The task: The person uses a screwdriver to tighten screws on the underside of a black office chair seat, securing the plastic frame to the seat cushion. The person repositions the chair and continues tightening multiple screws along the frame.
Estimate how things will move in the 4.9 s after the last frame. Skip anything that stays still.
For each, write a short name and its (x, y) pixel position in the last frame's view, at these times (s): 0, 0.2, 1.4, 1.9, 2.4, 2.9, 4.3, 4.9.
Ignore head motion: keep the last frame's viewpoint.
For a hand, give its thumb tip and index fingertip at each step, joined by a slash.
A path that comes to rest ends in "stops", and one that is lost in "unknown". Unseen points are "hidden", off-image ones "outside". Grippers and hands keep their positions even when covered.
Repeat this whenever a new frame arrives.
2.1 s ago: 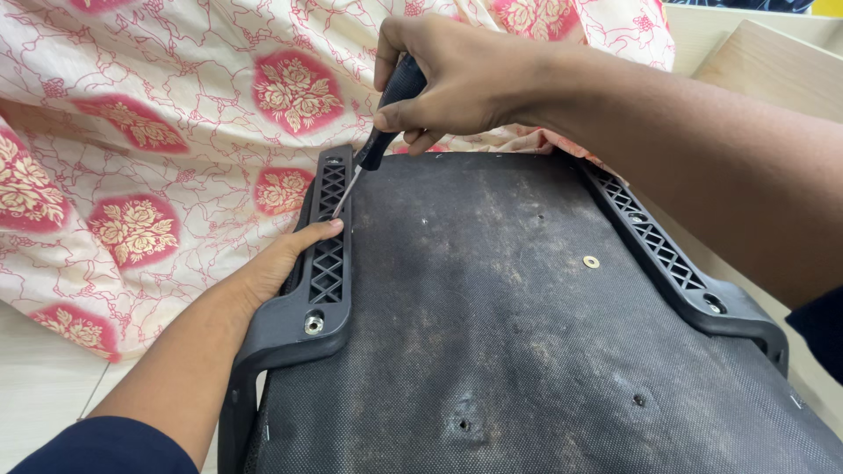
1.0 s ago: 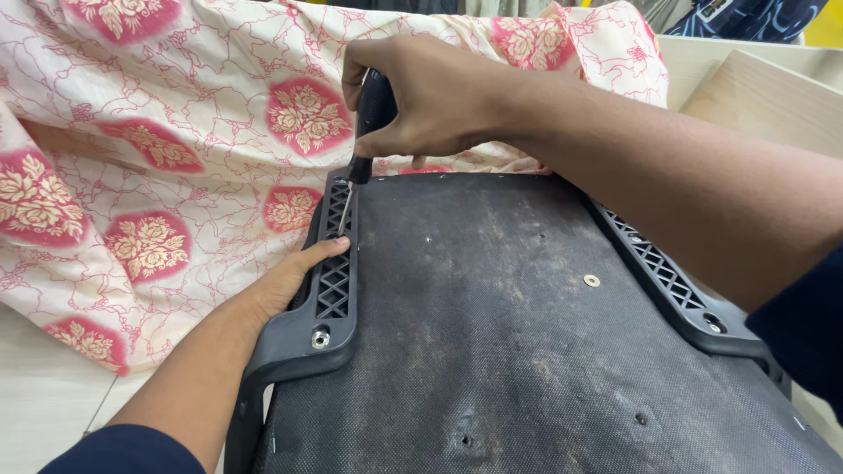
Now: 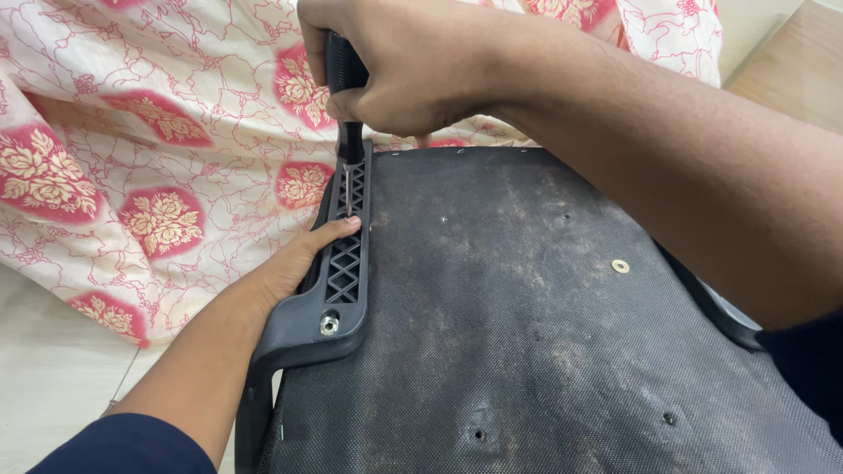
black-handled screwdriver: (349, 125) (345, 123) (337, 123) (323, 123) (326, 127) (357, 120) (302, 125) (310, 132)
left hand: (355, 222)/(365, 238) (354, 223)/(365, 242) (352, 221)/(361, 231) (347, 216)/(362, 228) (349, 220)/(362, 232) (349, 224)/(358, 233) (354, 227)/(361, 247) (352, 232)/(355, 219)
right hand: (333, 110)/(328, 66) (341, 99)/(333, 70) (315, 99)/(307, 61) (306, 99)/(309, 69) (299, 100)/(306, 53) (342, 88)/(358, 65) (292, 118)/(279, 84) (304, 108)/(297, 81)

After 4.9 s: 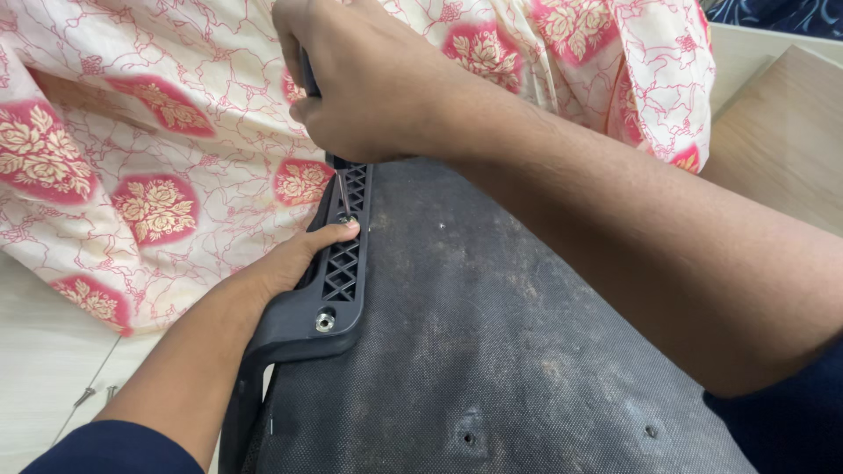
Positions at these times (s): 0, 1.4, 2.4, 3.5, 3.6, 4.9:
black-handled screwdriver: (324, 129) (351, 111) (333, 117) (336, 139) (346, 135) (291, 136)
left hand: (352, 230)/(353, 216) (335, 258)/(345, 278) (318, 237)/(333, 259) (351, 225)/(348, 233) (345, 230)/(345, 226) (348, 233)/(348, 237)
right hand: (319, 104)/(315, 77) (339, 97)/(339, 66) (331, 100)/(322, 46) (320, 118)/(312, 73) (344, 109)/(348, 75) (245, 137)/(244, 88)

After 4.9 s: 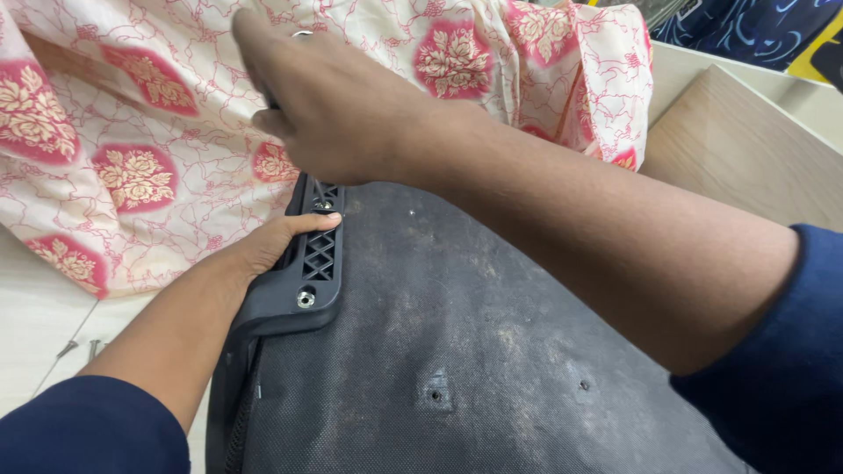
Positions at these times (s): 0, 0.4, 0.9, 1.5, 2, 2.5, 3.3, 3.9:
black-handled screwdriver: (300, 118) (323, 121) (344, 108) (359, 116) (369, 117) (358, 116) (359, 110) (322, 107)
left hand: (335, 221)/(334, 225) (334, 216)/(334, 225) (334, 209)/(337, 222) (338, 201)/(338, 220) (338, 207)/(340, 218) (337, 207)/(338, 217) (338, 212)/(346, 229) (341, 214)/(349, 233)
right hand: (256, 115)/(263, 69) (291, 106)/(304, 67) (347, 117)/(331, 81) (379, 134)/(360, 104) (380, 135)/(363, 108) (358, 128)/(353, 94) (329, 67)/(346, 51) (280, 78)/(299, 59)

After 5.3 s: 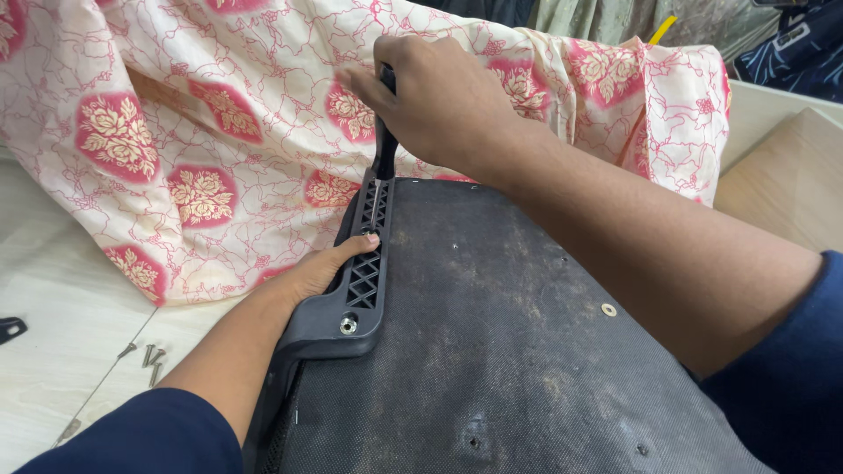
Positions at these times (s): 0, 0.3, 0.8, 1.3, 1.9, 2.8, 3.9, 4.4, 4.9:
black-handled screwdriver: (385, 145) (392, 141) (400, 149) (571, 197) (642, 354) (686, 391) outside outside (801, 469)
black office chair seat with armrests: (524, 345) (524, 345) (524, 345) (496, 331) (518, 344) (524, 400) (523, 437) (525, 456) (515, 472)
left hand: (373, 238)/(379, 255) (375, 238)/(377, 255) (376, 242)/(376, 264) (361, 228)/(376, 245) (371, 236)/(381, 242) (341, 319)/(350, 315) (339, 378)/(331, 377) (326, 450)/(322, 440) outside
right hand: (346, 75)/(392, 90) (371, 79)/(392, 80) (373, 102)/(410, 92) (630, 123)/(587, 164) (666, 274)/(637, 289) (697, 296)/(690, 310) outside outside (753, 386)/(726, 378)

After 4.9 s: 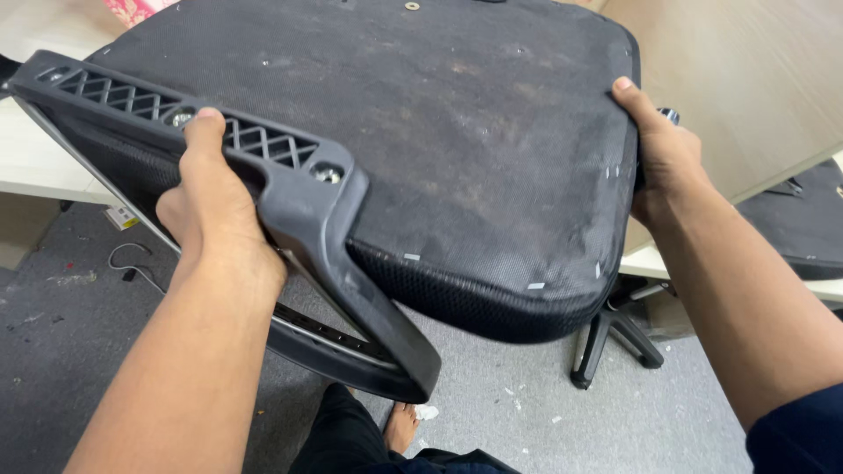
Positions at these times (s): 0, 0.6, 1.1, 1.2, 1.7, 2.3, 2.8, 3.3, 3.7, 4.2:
black-handled screwdriver: (653, 171) (627, 69) (611, 48) (611, 53) (627, 156) (478, 285) (379, 307) (391, 259) (423, 239) (416, 288)
black office chair seat with armrests: (389, 99) (380, 69) (374, 70) (376, 75) (352, 44) (345, 38) (335, 43) (336, 52) (377, 56) (395, 67)
left hand: (203, 114)/(236, 142) (266, 111)/(282, 143) (300, 136)/(327, 171) (306, 146)/(323, 180) (304, 135)/(333, 171) (318, 127)/(346, 170) (326, 130)/(343, 179) (308, 145)/(360, 191) (340, 172)/(400, 226) (276, 116)/(308, 140)
right hand: (621, 86)/(614, 118) (585, 46)/(591, 71) (572, 28)/(574, 55) (572, 35)/(578, 64) (604, 84)/(617, 110) (508, 146)/(501, 202) (370, 180)/(347, 251) (396, 148)/(358, 190) (438, 141)/(407, 176) (472, 154)/(456, 197)

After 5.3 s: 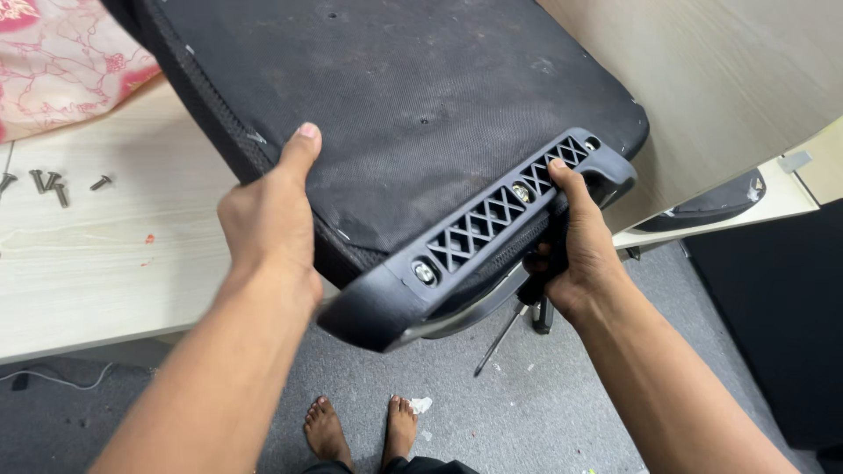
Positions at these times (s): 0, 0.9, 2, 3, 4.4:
black-handled screwdriver: (529, 292) (577, 223) (575, 196) (539, 156) (557, 150)
black office chair seat with armrests: (395, 66) (410, 56) (397, 73) (334, 62) (311, 45)
left hand: (315, 132)/(302, 169) (348, 121)/(315, 187) (328, 154)/(296, 180) (320, 160)/(310, 215) (398, 166)/(404, 274)
right hand: (555, 169)/(537, 201) (582, 108)/(554, 143) (572, 85)/(544, 123) (526, 56)/(495, 94) (513, 65)/(519, 95)

